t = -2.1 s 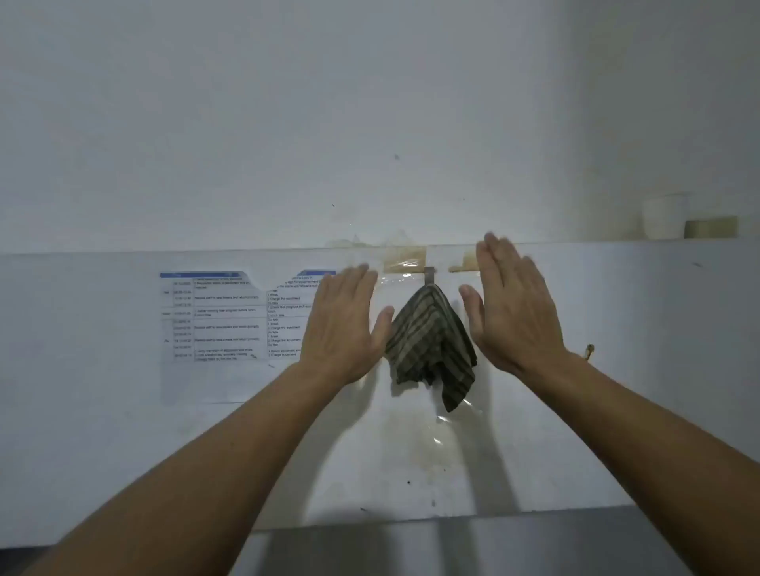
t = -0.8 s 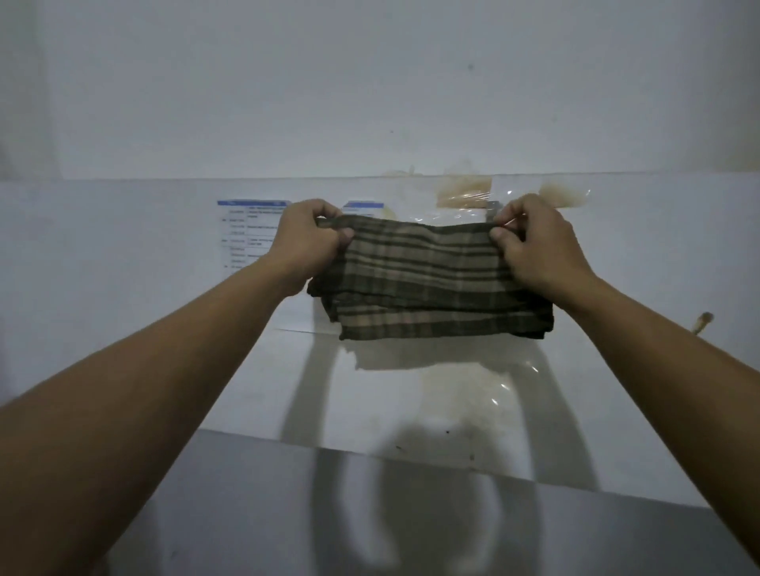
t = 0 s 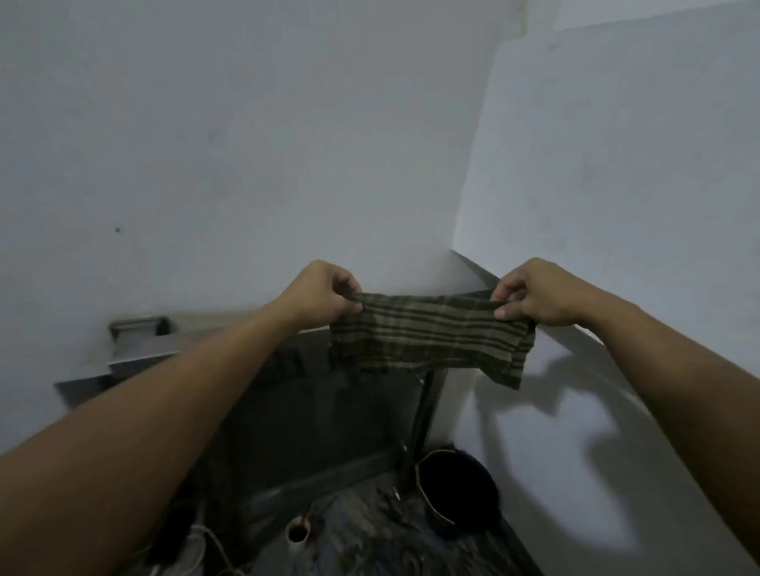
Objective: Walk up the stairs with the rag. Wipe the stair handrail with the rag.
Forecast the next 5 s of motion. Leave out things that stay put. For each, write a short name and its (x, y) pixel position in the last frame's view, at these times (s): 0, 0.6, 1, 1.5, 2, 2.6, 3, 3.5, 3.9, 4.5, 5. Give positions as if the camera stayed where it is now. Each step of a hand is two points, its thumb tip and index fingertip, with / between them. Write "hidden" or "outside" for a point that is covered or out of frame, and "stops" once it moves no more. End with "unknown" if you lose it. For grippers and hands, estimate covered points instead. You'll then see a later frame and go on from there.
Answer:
green plaid rag: (430, 334) (112, 418) outside hidden hidden hidden hidden hidden hidden hidden hidden
left hand: (358, 307)/(356, 303) outside outside unknown
right hand: (495, 318)/(493, 311) (176, 364)/(165, 360) outside unknown

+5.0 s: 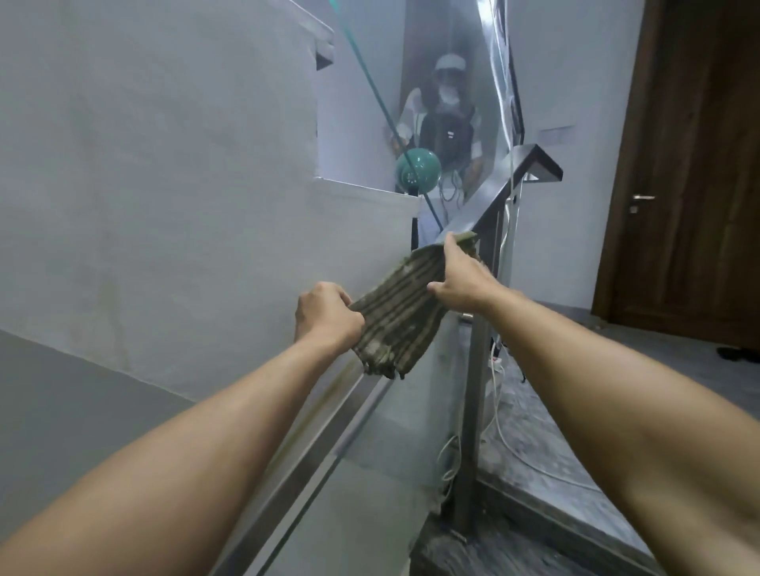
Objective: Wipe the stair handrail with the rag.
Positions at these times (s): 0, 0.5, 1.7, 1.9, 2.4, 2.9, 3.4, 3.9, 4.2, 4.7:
green plaid rag: (406, 309) (411, 290) (340, 394) (304, 441) outside outside hidden hidden hidden hidden
left hand: (348, 318)/(357, 316) (420, 318)/(396, 283) (324, 443)/(295, 394) (286, 502)/(252, 442) outside outside unknown
right hand: (431, 283)/(447, 233) (419, 267)/(419, 246) (361, 394)/(344, 337) (330, 440)/(308, 376) outside/(182, 528) outside unknown

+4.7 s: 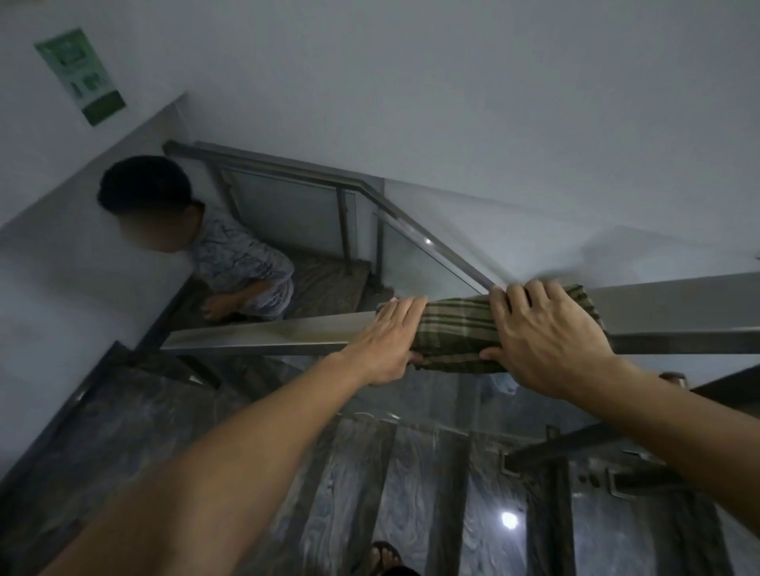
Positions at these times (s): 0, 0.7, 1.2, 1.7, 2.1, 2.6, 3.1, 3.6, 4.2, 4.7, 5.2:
green plaid rag: (469, 334) (333, 339) (270, 342) (222, 343) (190, 345) (186, 344) (181, 341) (174, 343) (165, 343) (172, 345) (185, 350)
left hand: (421, 355)/(425, 292) (308, 351)/(312, 302) (249, 352)/(255, 312) (204, 352)/(210, 318) (181, 352)/(184, 321) (170, 360)/(178, 324) (155, 351)/(176, 328) (166, 349)/(179, 326) (162, 351)/(184, 330) (180, 355)/(180, 329) (204, 348)/(193, 344)
right hand: (479, 348)/(508, 296) (328, 349)/(359, 314) (255, 349)/(282, 319) (210, 352)/(234, 323) (173, 349)/(209, 327) (184, 351)/(209, 329) (181, 346)/(211, 333) (174, 356)/(185, 333) (156, 350)/(162, 341) (167, 346)/(162, 345) (178, 349)/(173, 354)

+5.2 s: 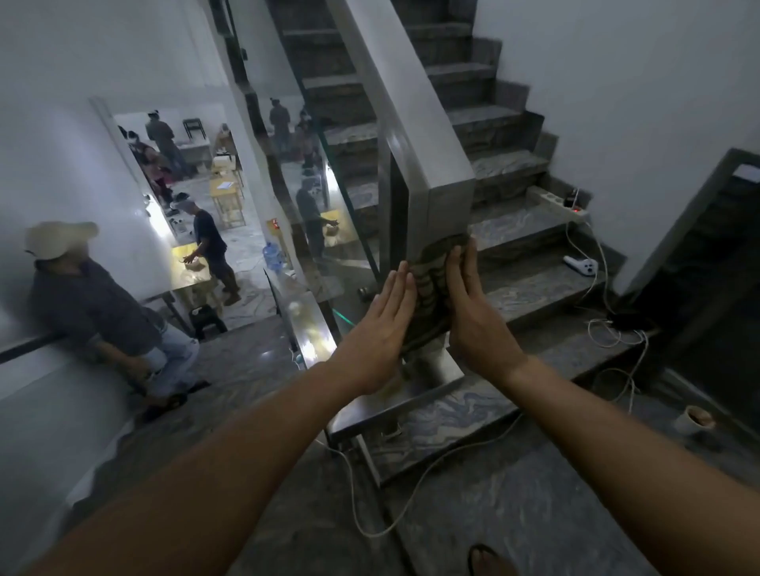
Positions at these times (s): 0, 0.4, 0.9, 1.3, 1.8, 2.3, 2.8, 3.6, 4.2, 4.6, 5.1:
green plaid rag: (432, 297) (425, 369) (395, 395) (377, 401) (354, 389) (322, 360) (309, 333) (306, 321) (310, 355) (320, 394) (333, 447)
left hand: (396, 341)/(409, 273) (393, 401)/(407, 342) (383, 410)/(367, 364) (374, 419)/(346, 370) (344, 392)/(337, 358) (319, 352)/(323, 320) (307, 325)/(316, 299) (298, 312)/(294, 290) (299, 348)/(291, 322) (300, 392)/(315, 392) (313, 448)/(321, 450)
right hand: (444, 306)/(455, 246) (448, 384)/(440, 330) (421, 406)/(424, 356) (414, 411)/(400, 366) (375, 421)/(378, 375) (322, 395)/(338, 355) (288, 379)/(310, 337) (298, 359)/(307, 321) (306, 400)/(313, 357) (321, 435)/(320, 386) (366, 483)/(332, 438)

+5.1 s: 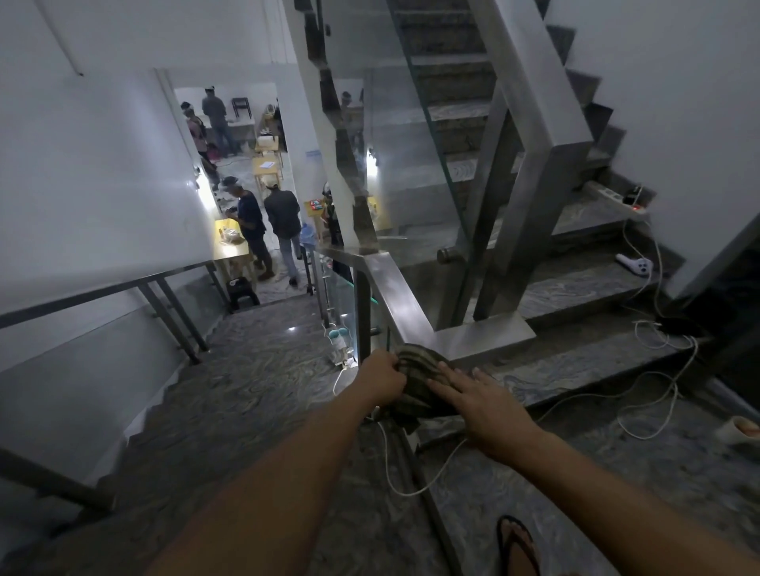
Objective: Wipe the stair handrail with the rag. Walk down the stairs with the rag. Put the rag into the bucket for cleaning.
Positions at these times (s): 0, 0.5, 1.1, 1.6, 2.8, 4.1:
green plaid rag: (420, 379) (473, 416) (613, 393) outside outside outside
left hand: (400, 379)/(405, 383) (461, 432)/(442, 413) (563, 394)/(560, 380) (731, 352)/(731, 349) outside outside
right hand: (452, 410)/(422, 369) (505, 433)/(491, 403) (668, 395)/(659, 390) outside outside outside

